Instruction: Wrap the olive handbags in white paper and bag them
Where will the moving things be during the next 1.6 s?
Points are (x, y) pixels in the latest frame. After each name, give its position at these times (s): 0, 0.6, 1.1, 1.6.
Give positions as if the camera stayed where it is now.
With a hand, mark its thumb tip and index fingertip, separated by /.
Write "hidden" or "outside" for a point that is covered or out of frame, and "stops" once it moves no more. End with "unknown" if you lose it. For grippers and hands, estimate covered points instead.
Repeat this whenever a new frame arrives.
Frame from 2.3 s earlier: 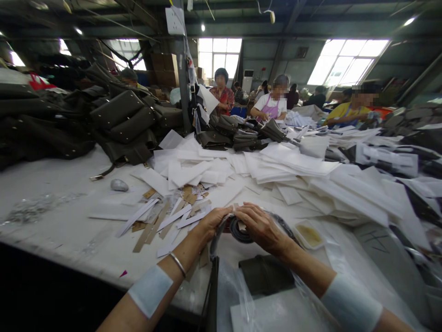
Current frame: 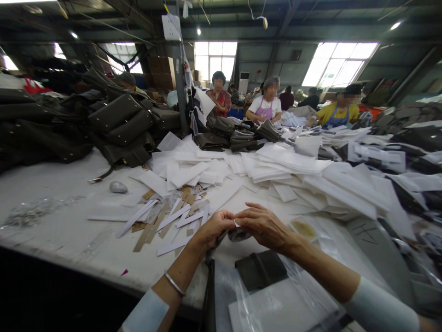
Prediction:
coiled paper-wrapped bag strap: (238, 231) (232, 226) (230, 219) (229, 217)
left hand: (238, 227)/(236, 220) (238, 221)/(234, 217) (237, 221)/(232, 211) (234, 216)/(229, 208)
right hand: (242, 227)/(235, 227) (340, 231)/(332, 222) (437, 273)/(439, 281) outside

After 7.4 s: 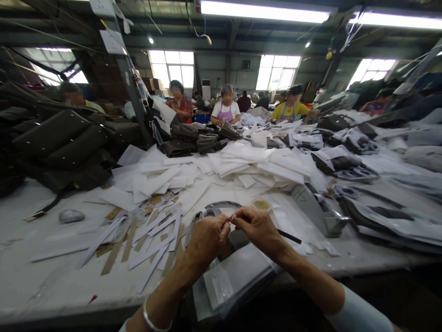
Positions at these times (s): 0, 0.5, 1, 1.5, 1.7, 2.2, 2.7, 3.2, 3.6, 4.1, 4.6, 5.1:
small translucent wrapping piece: (231, 231) (232, 237) (235, 239) (241, 222) (232, 232) (197, 231) (191, 233) (198, 236) (202, 240) (188, 235) (185, 233) (184, 239)
left hand: (227, 222)/(230, 227) (235, 218)/(236, 221) (228, 212)/(227, 221) (245, 234)/(246, 236) (234, 238)/(240, 242) (186, 237)/(193, 234) (190, 233)/(194, 235) (181, 240)/(180, 246) (181, 240)/(179, 248) (181, 234)/(185, 233) (183, 234)/(188, 235) (180, 253)/(192, 240)
right hand: (232, 218)/(232, 223) (233, 215)/(237, 217) (233, 226)/(237, 229) (237, 215)/(242, 224) (239, 196)/(239, 205) (206, 232)/(204, 236) (197, 234)/(194, 240) (207, 246)/(203, 238) (211, 237)/(209, 239) (188, 231)/(194, 233) (181, 246)/(184, 236) (181, 253)/(176, 250)

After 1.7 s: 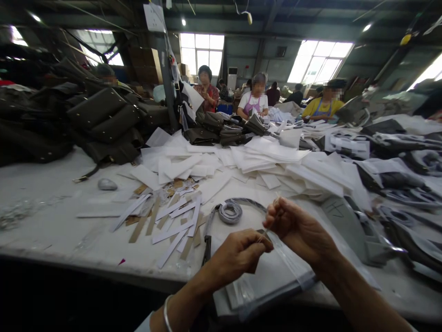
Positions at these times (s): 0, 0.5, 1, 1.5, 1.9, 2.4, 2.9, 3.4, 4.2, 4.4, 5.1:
small translucent wrapping piece: (264, 236) (217, 222) (211, 223) (217, 228) (220, 232) (209, 225) (206, 222) (204, 227) (200, 229) (197, 229) (185, 231)
left hand: (265, 243)/(270, 247) (205, 226)/(211, 224) (210, 223)/(213, 226) (202, 228)/(200, 234) (202, 228)/(199, 235) (203, 223)/(205, 222) (205, 223)/(208, 225) (200, 240)/(212, 230) (197, 249)/(204, 231) (193, 237)/(189, 221) (181, 231)/(185, 237)
right hand: (280, 200)/(276, 208) (226, 225)/(223, 229) (216, 226)/(214, 231) (226, 240)/(221, 231) (230, 231)/(227, 233) (211, 222)/(215, 224) (201, 234)/(204, 225) (202, 241)/(196, 236) (197, 233)/(203, 231) (197, 232)/(204, 230) (207, 235)/(200, 230)

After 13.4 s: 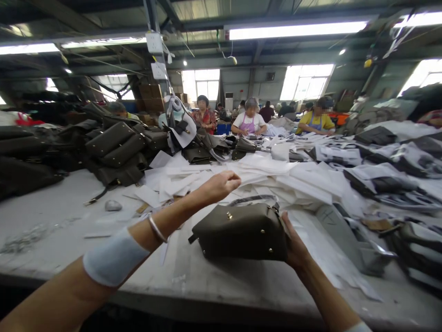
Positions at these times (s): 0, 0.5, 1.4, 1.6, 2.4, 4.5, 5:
olive handbag with gold clasp: (240, 232) (241, 249) (232, 249) stops
white wrapping paper sheet: hidden hidden hidden hidden hidden (258, 162) (247, 228)
left hand: (241, 182)/(242, 183) (210, 226)/(209, 223) (219, 278)/(228, 244) (221, 270)/(229, 250) (230, 277)/(240, 253) (230, 254)/(235, 248) (229, 257)/(236, 245)
right hand: (277, 212)/(262, 213) (269, 227)/(259, 232) (249, 295)/(233, 248) (248, 291)/(236, 249) (225, 272)/(220, 241) (275, 160)/(274, 160) (272, 230)/(274, 233)

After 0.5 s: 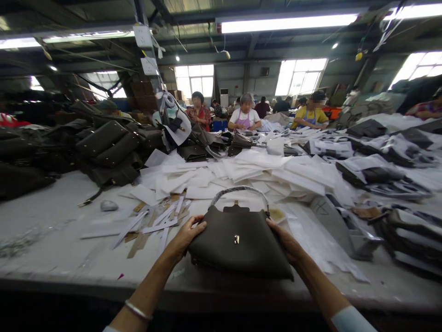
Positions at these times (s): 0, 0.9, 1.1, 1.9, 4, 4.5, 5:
olive handbag with gold clasp: (238, 242) (230, 242) stops
white wrapping paper sheet: hidden hidden hidden hidden (253, 157) (243, 221) (223, 192)
left hand: (207, 221)/(206, 218) (218, 270)/(225, 238) (219, 263)/(227, 243) (228, 269)/(237, 245) (227, 247)/(232, 241) (226, 250)/(233, 238) (229, 251)/(234, 239)
right hand: (264, 219)/(255, 224) (246, 284)/(230, 241) (245, 280)/(233, 241) (222, 264)/(217, 235) (269, 154)/(268, 154) (267, 221)/(269, 224) (244, 206)/(248, 209)

